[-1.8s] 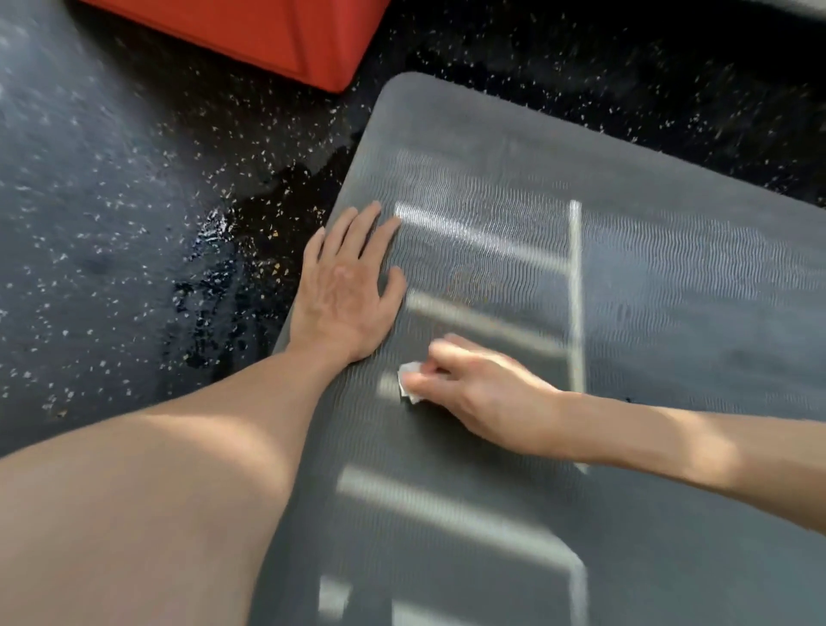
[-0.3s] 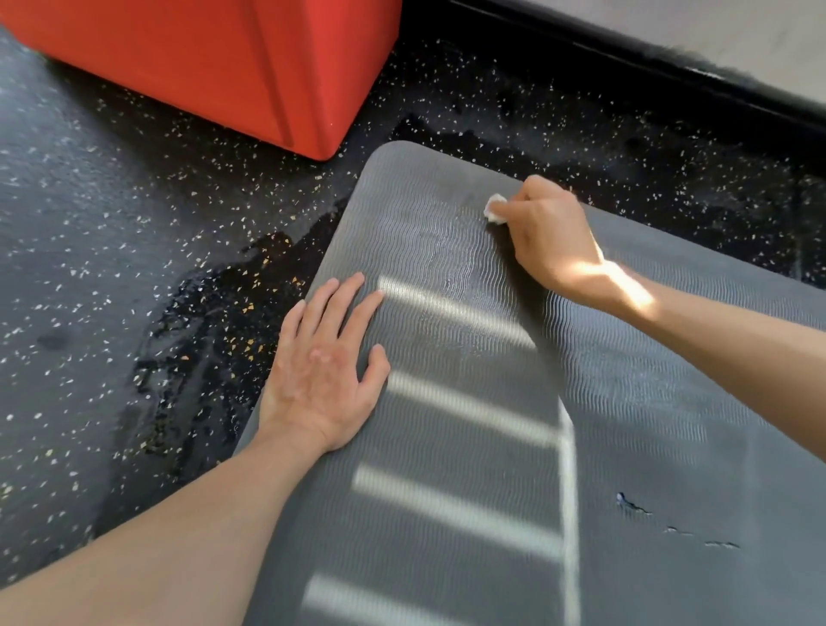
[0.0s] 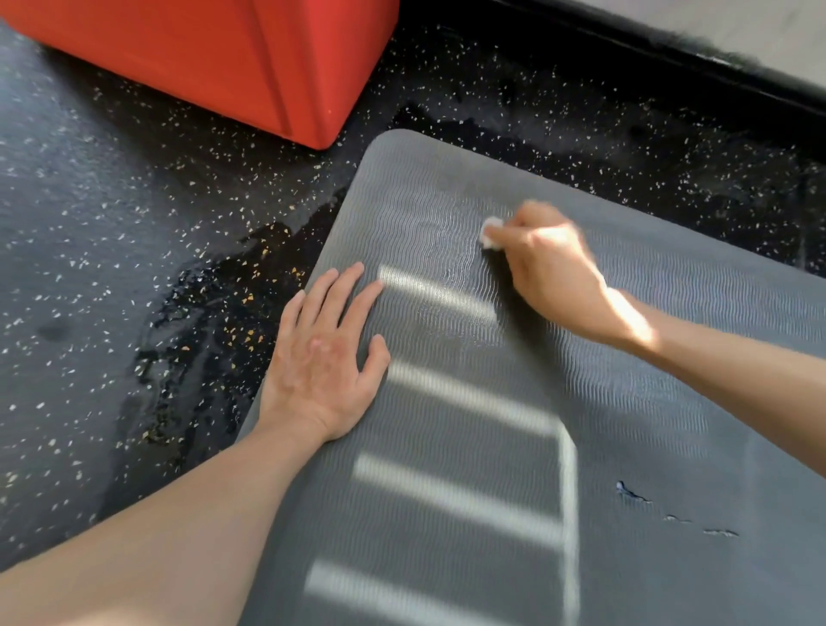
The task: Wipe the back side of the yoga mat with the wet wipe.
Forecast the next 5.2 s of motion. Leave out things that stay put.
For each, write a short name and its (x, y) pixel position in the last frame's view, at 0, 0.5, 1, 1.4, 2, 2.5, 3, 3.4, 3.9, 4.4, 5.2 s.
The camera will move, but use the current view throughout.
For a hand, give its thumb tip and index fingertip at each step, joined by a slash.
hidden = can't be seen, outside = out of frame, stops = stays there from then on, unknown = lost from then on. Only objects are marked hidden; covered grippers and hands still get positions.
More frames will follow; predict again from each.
small folded white wet wipe: (490, 234) (491, 264) (444, 406) (442, 394) (425, 454) (401, 613) (414, 559) outside outside outside (463, 521)
left hand: (376, 333)/(367, 282) (377, 333)/(366, 281) (376, 334)/(368, 280) (376, 334)/(367, 279) (376, 333)/(368, 280) (375, 335)/(370, 279) (362, 525)/(354, 432) (343, 598)/(337, 513) (348, 605)/(338, 515) (346, 611)/(337, 518) (443, 380)/(435, 320)
right hand: (503, 238)/(497, 243) (500, 265)/(492, 267) (454, 425)/(445, 417) (434, 410)/(447, 408) (455, 463)/(432, 461) outside (422, 561)/(422, 571) outside outside outside (456, 535)/(460, 528)

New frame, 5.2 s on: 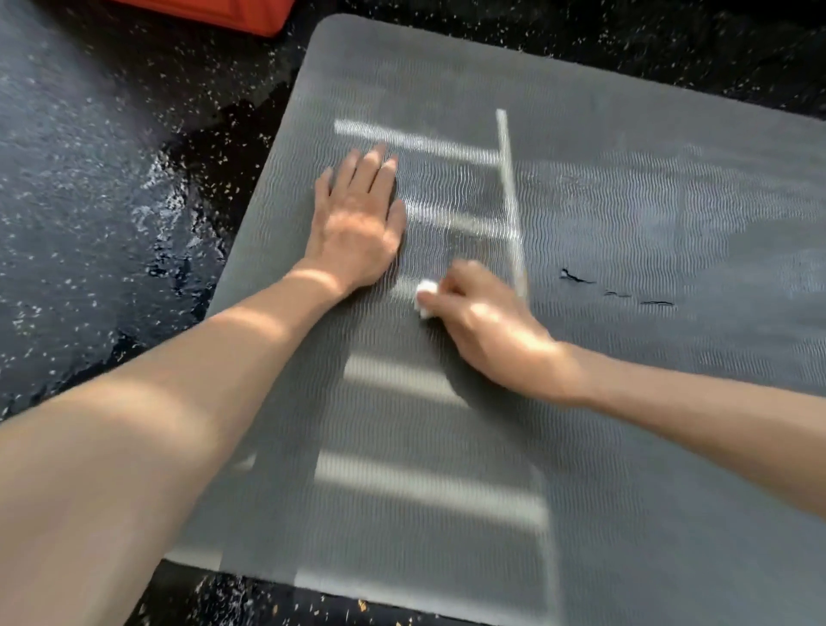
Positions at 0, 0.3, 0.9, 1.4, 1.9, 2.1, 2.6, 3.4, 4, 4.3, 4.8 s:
small folded white wet wipe: (426, 298) (441, 235) (452, 147) (459, 84) (497, 59) (516, 51) (489, 151) (479, 245) (475, 275) (472, 303) (473, 271)
left hand: (399, 198)/(387, 155) (425, 159)/(417, 120) (417, 161)/(415, 133) stops
right hand: (420, 305)/(426, 310) (439, 237)/(459, 244) unknown

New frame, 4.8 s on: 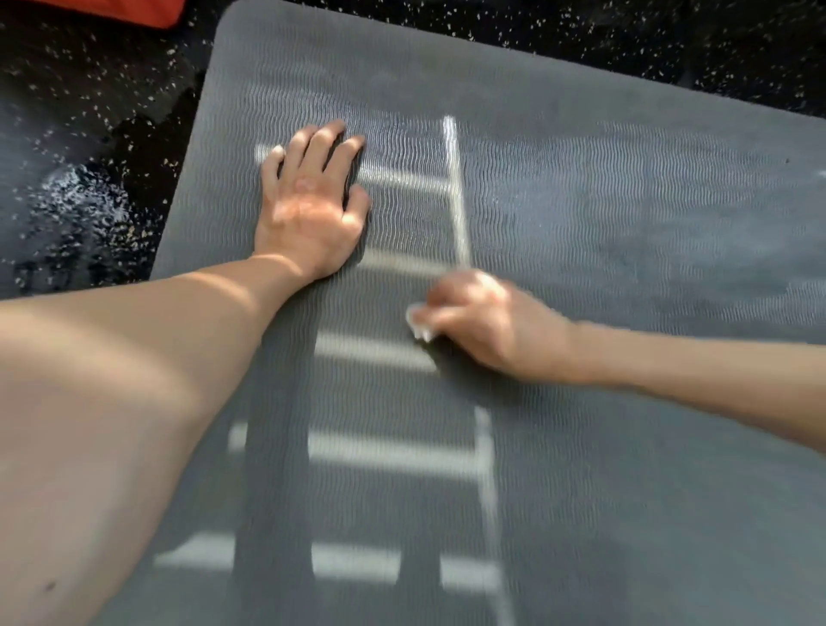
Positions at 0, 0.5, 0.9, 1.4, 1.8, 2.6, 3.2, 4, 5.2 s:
small folded white wet wipe: (419, 323) (414, 436) (399, 559) outside outside (453, 531) (472, 328) (471, 270) (489, 64)
left hand: (358, 190)/(355, 145) (370, 297)/(358, 237) (341, 461)/(337, 395) (343, 464)/(338, 397) (341, 463)/(337, 396) (389, 386)/(383, 325) (424, 230)/(418, 178) (424, 233)/(414, 190) (423, 235)/(417, 190)
right hand: (426, 305)/(418, 308) (432, 445)/(414, 445) (429, 564)/(402, 566) outside outside (461, 542)/(447, 530) (493, 321)/(476, 318) (486, 267)/(463, 252) (501, 69)/(493, 76)

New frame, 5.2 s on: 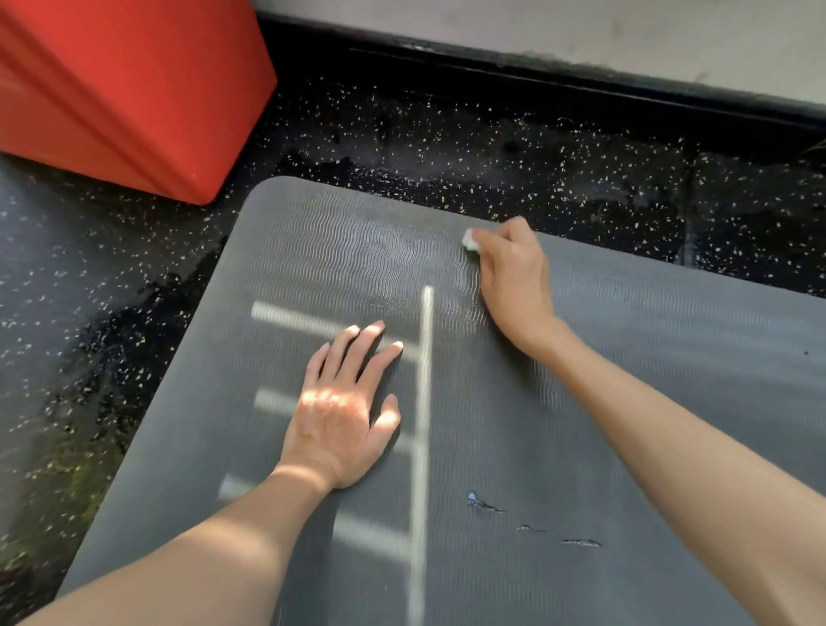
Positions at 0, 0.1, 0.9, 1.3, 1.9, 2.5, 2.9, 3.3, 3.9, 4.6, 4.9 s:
small folded white wet wipe: (471, 240) (472, 248) (494, 279) (481, 336) (479, 373) (458, 500) (438, 580) outside outside outside outside
left hand: (388, 397)/(392, 348) (387, 396)/(390, 347) (388, 396)/(388, 346) (390, 396)/(389, 344) (389, 395)/(390, 344) (394, 432)/(382, 370) (375, 607)/(377, 525) stops
right hand: (479, 248)/(477, 247) (482, 251)/(477, 256) (501, 276)/(513, 284) (496, 342)/(495, 343) (499, 372)/(485, 368) (468, 503)/(462, 502) (463, 587)/(449, 583) outside outside outside outside

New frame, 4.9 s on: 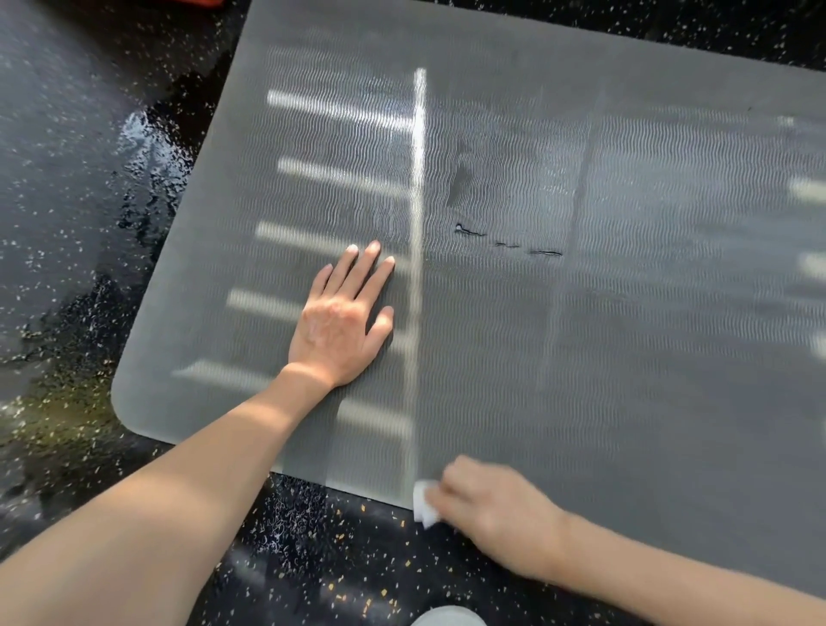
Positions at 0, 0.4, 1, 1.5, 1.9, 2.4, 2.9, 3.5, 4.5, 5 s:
small folded white wet wipe: (425, 503) (432, 424) (465, 269) (464, 261) (475, 185) (497, 59) (525, 44) (500, 184) (456, 378) (452, 410)
left hand: (385, 308)/(383, 258) (387, 293)/(382, 263) (432, 220)/(430, 186) (431, 220)/(430, 184) (430, 224)/(425, 179) (428, 227)/(426, 182) (428, 226)/(426, 178) (430, 225)/(426, 180) stops
right hand: (440, 508)/(439, 510) (454, 408)/(450, 416) (484, 271)/(479, 275) (484, 252)/(474, 259) (489, 179)/(480, 187) (516, 54)/(506, 60) (540, 38)/(534, 51) (521, 184)/(514, 186) (476, 379)/(461, 375) (474, 423)/(456, 410)

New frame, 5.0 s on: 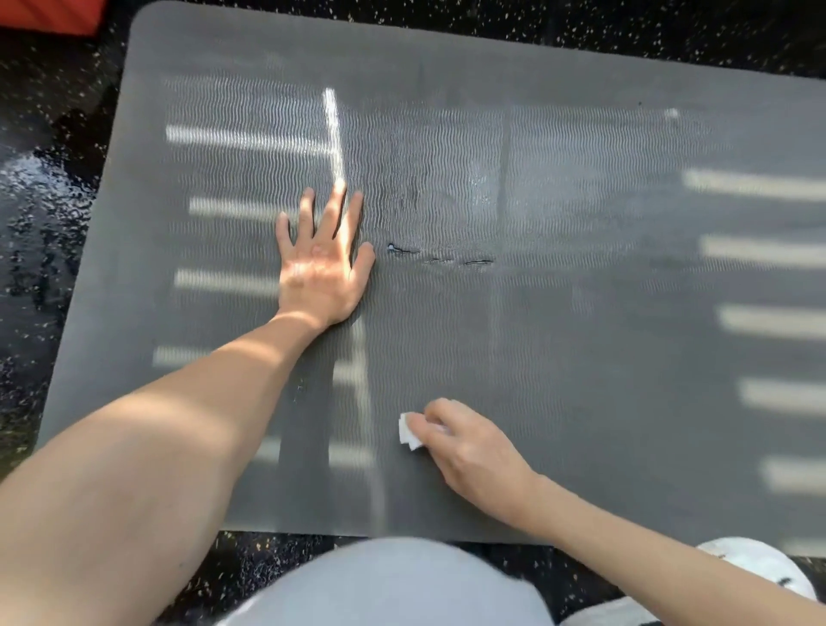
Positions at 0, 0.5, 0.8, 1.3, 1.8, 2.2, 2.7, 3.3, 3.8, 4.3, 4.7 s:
small folded white wet wipe: (410, 431) (429, 493) (441, 534) (440, 443) (455, 399) (467, 293) (469, 230) (486, 160) (484, 154) (517, 36) (514, 66)
left hand: (367, 248)/(353, 202) (365, 246)/(350, 201) (367, 243)/(352, 201) (453, 253)/(452, 207) (454, 254)/(441, 210) (452, 252)/(440, 209) (445, 252)/(439, 209) stops
right hand: (434, 441)/(414, 431) (435, 526)/(421, 521) (460, 530)/(449, 524) (467, 444)/(453, 440) (477, 398)/(459, 396) (482, 286)/(474, 289) (488, 235)/(488, 238) (504, 157)/(505, 165) (499, 157)/(496, 168) (538, 46)/(529, 66) (534, 68)/(519, 84)

